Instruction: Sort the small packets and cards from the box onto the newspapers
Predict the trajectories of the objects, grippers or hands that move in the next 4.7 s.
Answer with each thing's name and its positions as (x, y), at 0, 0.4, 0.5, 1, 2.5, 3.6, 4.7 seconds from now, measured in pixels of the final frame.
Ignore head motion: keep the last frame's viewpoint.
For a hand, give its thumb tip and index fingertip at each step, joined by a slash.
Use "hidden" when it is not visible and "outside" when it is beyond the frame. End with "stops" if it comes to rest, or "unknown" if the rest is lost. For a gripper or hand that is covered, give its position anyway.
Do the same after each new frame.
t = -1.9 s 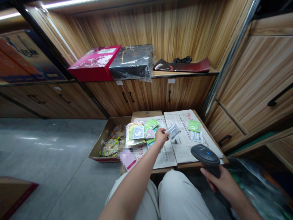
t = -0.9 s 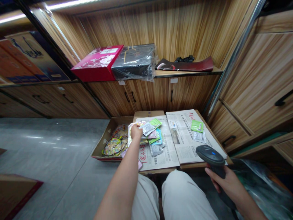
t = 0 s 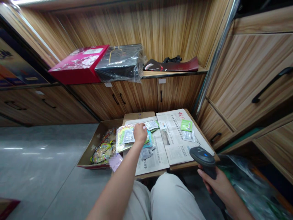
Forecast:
handheld barcode scanner: (204, 160) (215, 158) (216, 157) (216, 155) (201, 158) (202, 159) (220, 157)
green packet: (186, 125) (186, 125) (187, 124) (182, 127) (152, 123) (144, 127) (145, 127)
left hand: (145, 129)/(146, 127) (179, 130)/(179, 128) (183, 127)/(180, 127) (181, 128)/(176, 126) (151, 129)/(148, 125) (147, 133)/(148, 133) (189, 136)/(183, 131)
right hand: (198, 168)/(199, 168) (208, 163)/(209, 164) (210, 162)/(211, 164) (209, 160)/(209, 162) (194, 168)/(197, 168) (195, 169)/(198, 168) (213, 162)/(214, 164)

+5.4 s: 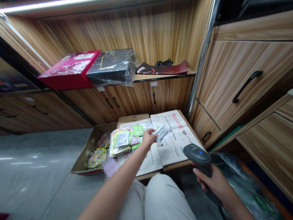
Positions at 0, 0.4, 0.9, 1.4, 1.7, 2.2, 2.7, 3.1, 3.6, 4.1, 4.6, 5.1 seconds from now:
handheld barcode scanner: (199, 158) (189, 162) (192, 162) (196, 161) (195, 159) (194, 158) (191, 158) (193, 159) (194, 157) (194, 160) (201, 155) (206, 156)
silver foil packet: (160, 133) (157, 135) (157, 138) (132, 135) (130, 137) (131, 137) (133, 136) (135, 134) (157, 133) (164, 133) (167, 135) hidden
left hand: (159, 135)/(157, 132) (157, 137)/(156, 133) (157, 138)/(157, 135) (135, 134)/(134, 134) (129, 138)/(127, 135) (135, 140)/(134, 138) (137, 141)/(133, 137) (135, 140)/(135, 136) (156, 138)/(156, 134) (163, 138)/(162, 134) (165, 138)/(163, 134) unknown
right hand: (193, 167)/(195, 167) (185, 173)/(189, 173) (186, 173)/(190, 171) (189, 172)/(192, 170) (187, 171)/(191, 168) (187, 170)/(191, 169) (184, 170)/(189, 170) (187, 171)/(190, 169) (189, 168)/(194, 169) (189, 170)/(193, 172) (195, 164)/(198, 164) (199, 164)/(202, 164)

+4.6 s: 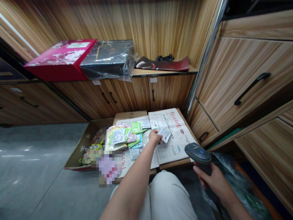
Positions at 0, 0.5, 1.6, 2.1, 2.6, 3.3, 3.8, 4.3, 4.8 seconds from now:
handheld barcode scanner: (199, 156) (203, 157) (193, 157) (191, 154) (190, 153) (204, 153) (206, 155) (203, 154) (198, 153)
green packet: (136, 127) (136, 127) (137, 127) (155, 126) (157, 127) (172, 133) (176, 135) stops
silver foil packet: (165, 134) hidden (173, 129) stops
right hand: (193, 165)/(195, 165) (196, 165)/(199, 165) (186, 167)/(189, 166) (183, 163)/(187, 164) (183, 162)/(185, 164) (196, 159)/(198, 161) (198, 161)/(200, 162) (195, 161)/(197, 162) (191, 161)/(194, 162)

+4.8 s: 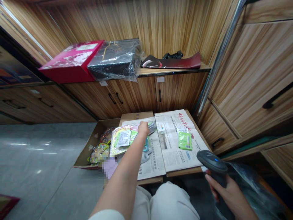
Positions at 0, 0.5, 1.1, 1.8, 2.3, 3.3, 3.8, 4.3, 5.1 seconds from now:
handheld barcode scanner: (213, 164) (206, 169) (208, 168) (218, 166) (223, 169) (206, 165) (203, 166) (201, 165) (201, 164)
silver foil packet: (152, 127) (169, 135) (175, 136) (175, 135) (184, 133) (186, 136) stops
green packet: hidden (151, 127) (151, 127) (151, 127) (151, 127) (154, 125) (153, 125) (162, 134) (163, 134)
left hand: (146, 129)/(147, 126) (166, 137)/(163, 135) (172, 137)/(170, 133) (174, 140)/(171, 135) (182, 140)/(182, 139) (151, 129)/(150, 123) (153, 127)/(151, 126) (162, 137)/(159, 135) (164, 136)/(161, 135)
right hand: (205, 173)/(207, 173) (200, 181)/(204, 182) (201, 181)/(204, 180) (209, 175)/(211, 176) (215, 177)/(216, 177) (199, 174)/(200, 174) (197, 177)/(199, 176) (195, 176)/(197, 174) (194, 174)/(196, 176)

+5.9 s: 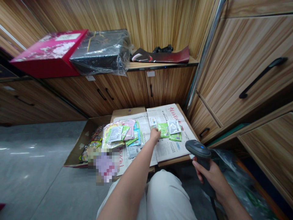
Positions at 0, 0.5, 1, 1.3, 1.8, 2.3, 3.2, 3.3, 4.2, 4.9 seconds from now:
handheld barcode scanner: (199, 153) (195, 153) (183, 157) (182, 156) (183, 155) (181, 154) (183, 158) (184, 157) (190, 154) (184, 156)
green packet: (163, 130) (164, 130) (157, 137) stops
silver foil packet: (115, 134) (115, 134) (113, 137) (114, 132) (116, 134) (137, 128) (156, 133) (156, 134) (163, 126) (163, 126)
left hand: (162, 132)/(161, 132) (164, 131)/(162, 128) (125, 130)/(122, 128) (119, 137)/(112, 134) (119, 138)/(108, 134) (137, 131)/(135, 127) (156, 133)/(153, 130) (157, 132)/(153, 130) (143, 125)/(143, 124) (122, 136)/(118, 133)
right hand: (191, 160)/(194, 161) (189, 162)/(191, 163) (176, 166)/(179, 166) (175, 166)/(178, 165) (175, 164)/(179, 164) (175, 164)/(179, 163) (178, 169)/(182, 169) (179, 168)/(183, 168) (183, 164)/(185, 165) (178, 166)/(181, 166)

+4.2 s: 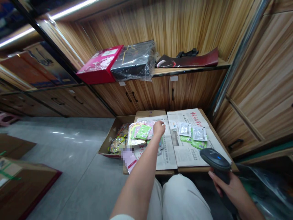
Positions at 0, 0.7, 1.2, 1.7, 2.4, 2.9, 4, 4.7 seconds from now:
handheld barcode scanner: (217, 162) (210, 162) (210, 161) (208, 161) (219, 161) (225, 164) (212, 161) (217, 159)
green packet: (143, 132) (144, 131) (169, 128) (172, 129) (183, 129) (188, 130) stops
pink packet: hidden hidden (140, 130) (140, 130) (140, 130) (140, 130) (145, 122) (182, 128)
left hand: (164, 125)/(164, 124) (145, 133)/(142, 130) (172, 129)/(168, 127) (176, 130)/(171, 127) (181, 127)/(178, 128) (181, 131)/(180, 130) (147, 126)/(145, 124) (181, 131)/(178, 130)
right hand: (208, 170)/(210, 172) (202, 171)/(205, 172) (202, 169)/(207, 173) (200, 169)/(204, 171) (210, 168)/(212, 170) (214, 171)/(216, 172) (204, 170)/(206, 171) (209, 167)/(211, 170)

